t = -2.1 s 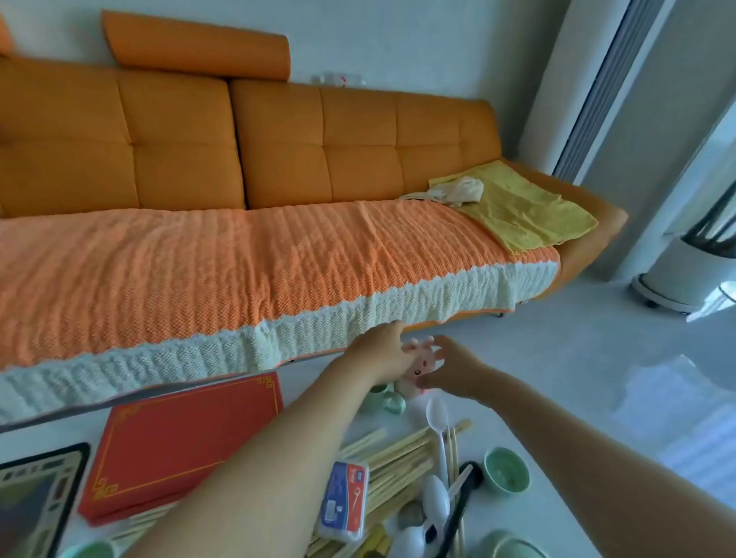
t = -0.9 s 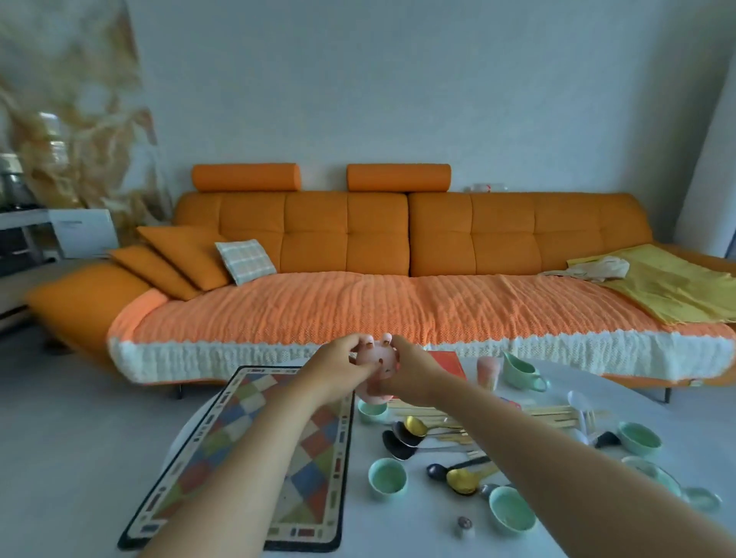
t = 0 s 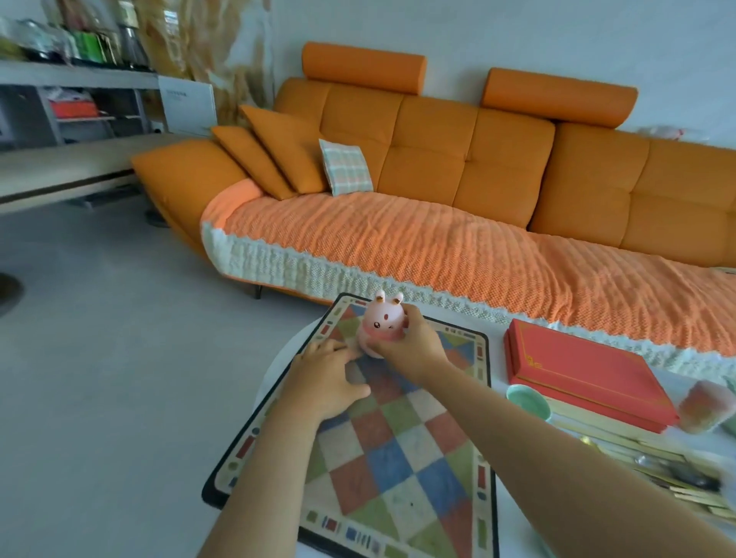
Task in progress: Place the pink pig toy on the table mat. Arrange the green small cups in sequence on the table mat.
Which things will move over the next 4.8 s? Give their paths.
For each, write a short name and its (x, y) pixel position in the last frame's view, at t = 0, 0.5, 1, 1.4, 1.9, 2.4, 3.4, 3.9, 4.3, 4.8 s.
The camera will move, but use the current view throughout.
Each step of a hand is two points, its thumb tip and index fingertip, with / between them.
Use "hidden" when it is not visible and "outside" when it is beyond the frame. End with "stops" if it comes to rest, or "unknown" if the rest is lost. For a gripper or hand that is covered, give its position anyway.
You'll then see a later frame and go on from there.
pink pig toy: (383, 323) (369, 305) (362, 309) (362, 309) (362, 309) (362, 309) (362, 309) (369, 304) stops
green spouted pitcher: outside outside outside outside outside outside (436, 373) (418, 364) (395, 363) (354, 354)
left hand: (370, 382)/(363, 346) (371, 364)/(363, 339) (594, 348)/(595, 342) outside outside outside (424, 361)/(419, 342) (379, 323)/(360, 296) (373, 332)/(372, 323) (352, 359)/(352, 327)
right hand: (367, 335)/(391, 311) (356, 325)/(386, 295) (594, 367)/(577, 357) outside outside outside (437, 396)/(428, 340) (411, 387)/(415, 338) (393, 381)/(399, 329) (350, 370)/(360, 337)

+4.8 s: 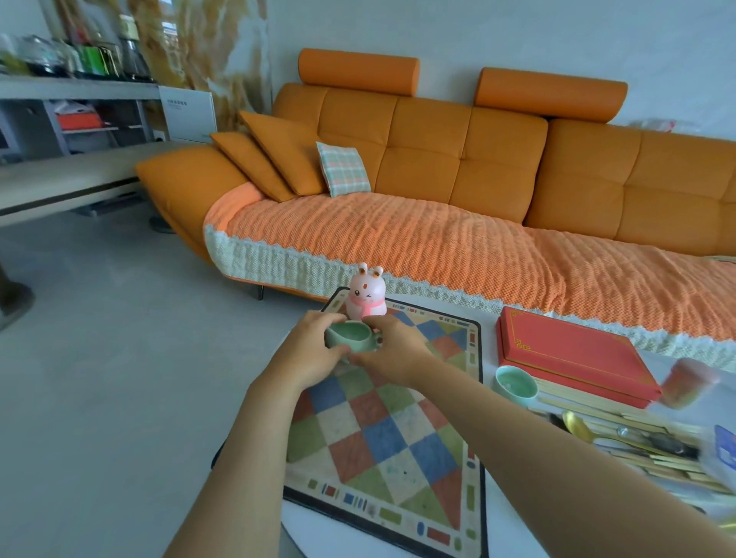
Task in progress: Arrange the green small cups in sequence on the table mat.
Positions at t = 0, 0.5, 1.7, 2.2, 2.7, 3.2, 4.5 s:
small green cup: (555, 498) (555, 498) (456, 423) (430, 428) (435, 431) (471, 373) hidden
small green cup: (515, 384) hidden (500, 381) (434, 368) (437, 370) (430, 346) (415, 320)
left hand: (349, 345)/(348, 315) (464, 362)/(463, 339) (469, 458)/(455, 410) (435, 445)/(423, 390) (420, 373)/(433, 341) (439, 354)/(429, 333) (522, 350)/(520, 328)
right hand: (346, 354)/(356, 324) (485, 376)/(478, 348) (491, 394)/(506, 366) (422, 378)/(437, 339) (425, 452)/(444, 411) (462, 381)/(474, 356) (561, 371)/(540, 356)

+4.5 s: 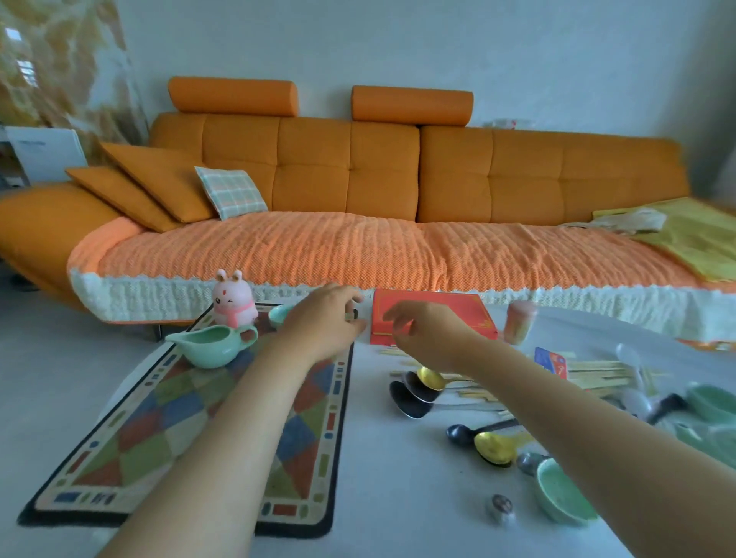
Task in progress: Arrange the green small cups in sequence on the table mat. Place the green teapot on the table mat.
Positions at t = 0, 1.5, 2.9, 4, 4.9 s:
small green cup: (563, 492) (386, 383) (283, 346) stops
small green cup: hidden (469, 379) (325, 347) stops
green teapot: (711, 443) (711, 443) (711, 443) (711, 443) (651, 433)
left hand: (364, 317)/(364, 299) (404, 408)/(395, 356) (290, 350)/(279, 324) (515, 356)/(499, 335) outside
right hand: (398, 329)/(384, 321) (471, 404)/(452, 357) (304, 359)/(331, 328) (539, 373)/(521, 351) outside/(733, 417)

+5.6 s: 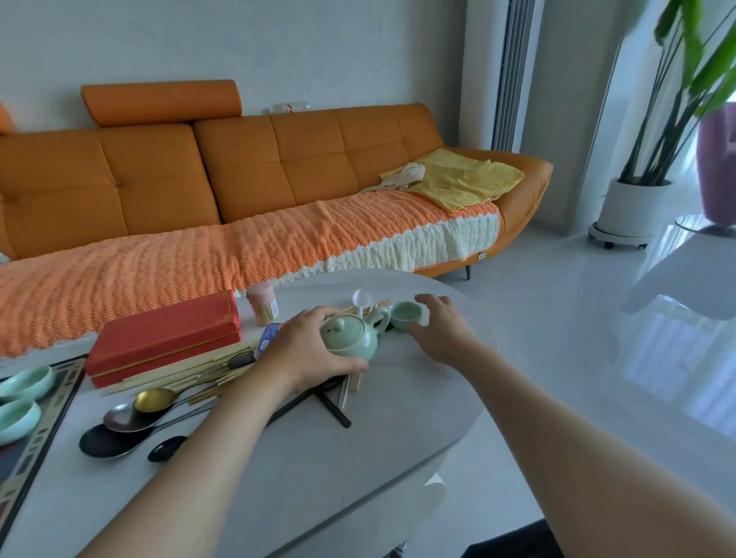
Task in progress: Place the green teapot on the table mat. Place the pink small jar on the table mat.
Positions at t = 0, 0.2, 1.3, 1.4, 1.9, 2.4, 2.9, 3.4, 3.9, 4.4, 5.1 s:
small green cup: (406, 314) (397, 312) (43, 413) (19, 429) outside outside outside outside outside outside outside
green teapot: (348, 337) (334, 331) outside outside outside outside outside outside outside stops
left hand: (367, 366)/(344, 315) (352, 357)/(327, 310) outside outside outside outside outside outside outside outside (109, 352)/(116, 331)
right hand: (411, 323)/(417, 296) (389, 322)/(400, 293) (22, 438)/(36, 380) outside/(9, 396) outside outside outside outside outside outside (170, 343)/(157, 319)

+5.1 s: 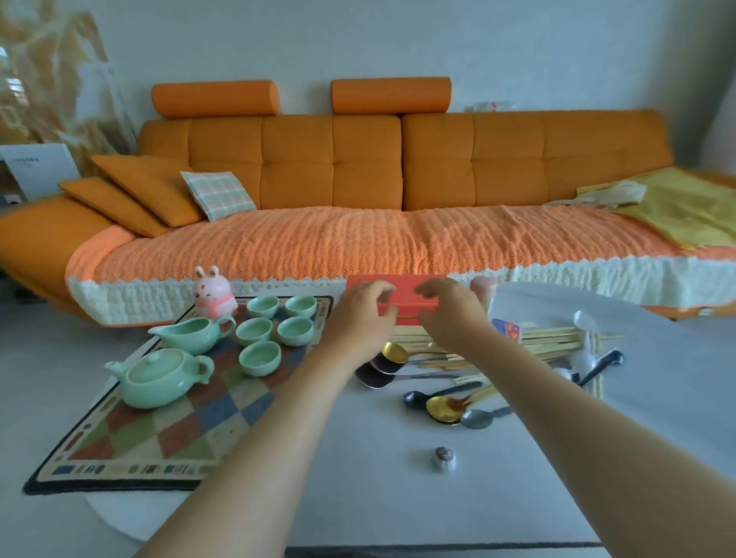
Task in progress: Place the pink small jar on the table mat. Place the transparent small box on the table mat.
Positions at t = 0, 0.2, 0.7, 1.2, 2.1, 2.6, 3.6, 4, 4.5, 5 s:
pink-lidded toothpick jar: (483, 292) (483, 292) (481, 291) (415, 294) (218, 389) (177, 393) stops
clear box with blue and red label: (507, 330) (507, 330) (507, 330) (507, 330) (507, 330) (507, 330) (497, 334) (476, 323) (362, 340) (235, 418)
left hand: (395, 303)/(397, 287) (456, 292)/(454, 271) (483, 292)/(478, 279) (424, 284)/(414, 266) (223, 395)/(220, 364) (188, 386)/(181, 367) (453, 352)/(452, 329) (473, 328)/(462, 308) (364, 333)/(354, 307) (192, 383)/(176, 356)
right hand: (429, 310)/(417, 286) (481, 286)/(481, 269) (498, 293)/(489, 270) (413, 300)/(414, 266) (214, 414)/(228, 369) (174, 419)/(192, 391) (490, 348)/(488, 309) (469, 350)/(467, 294) (353, 370)/(351, 314) (230, 444)/(229, 394)

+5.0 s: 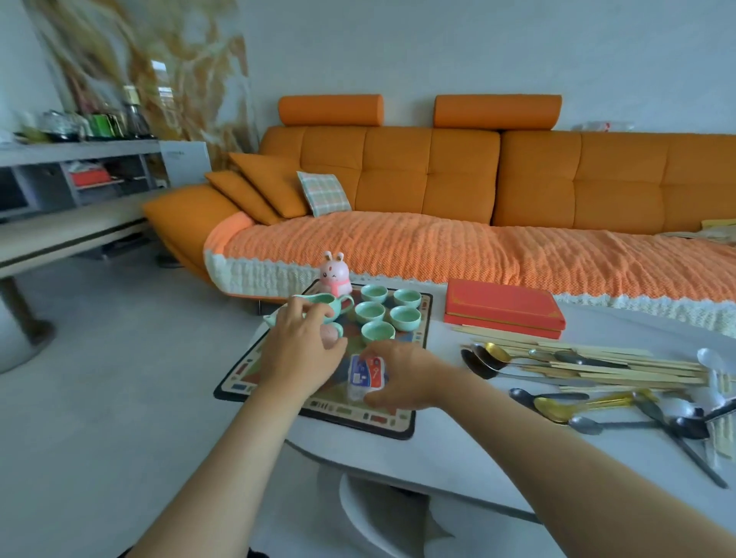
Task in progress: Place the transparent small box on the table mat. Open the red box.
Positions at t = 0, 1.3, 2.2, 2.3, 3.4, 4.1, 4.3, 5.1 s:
clear box with blue and red label: (366, 375) (326, 372) stops
tiny white bottle with dark top: (552, 452) (552, 452) (486, 372) (460, 363) (375, 373) hidden hidden hidden
red box lid: (504, 304) (504, 304) (504, 304) (504, 304) (504, 304) (503, 299) (501, 298) (506, 288)
left hand: (339, 339)/(329, 316) (435, 368)/(434, 360) (483, 374)/(475, 366) (459, 358)/(453, 352) (384, 339)/(384, 317) (475, 312)/(470, 299) (477, 311)/(461, 285) (460, 311)/(447, 275)
right hand: (364, 393)/(361, 355) (462, 368)/(438, 379) (481, 390)/(473, 370) (457, 377)/(453, 359) (398, 350)/(397, 349) (484, 321)/(486, 285) (476, 324)/(479, 278) (481, 301)/(483, 267)

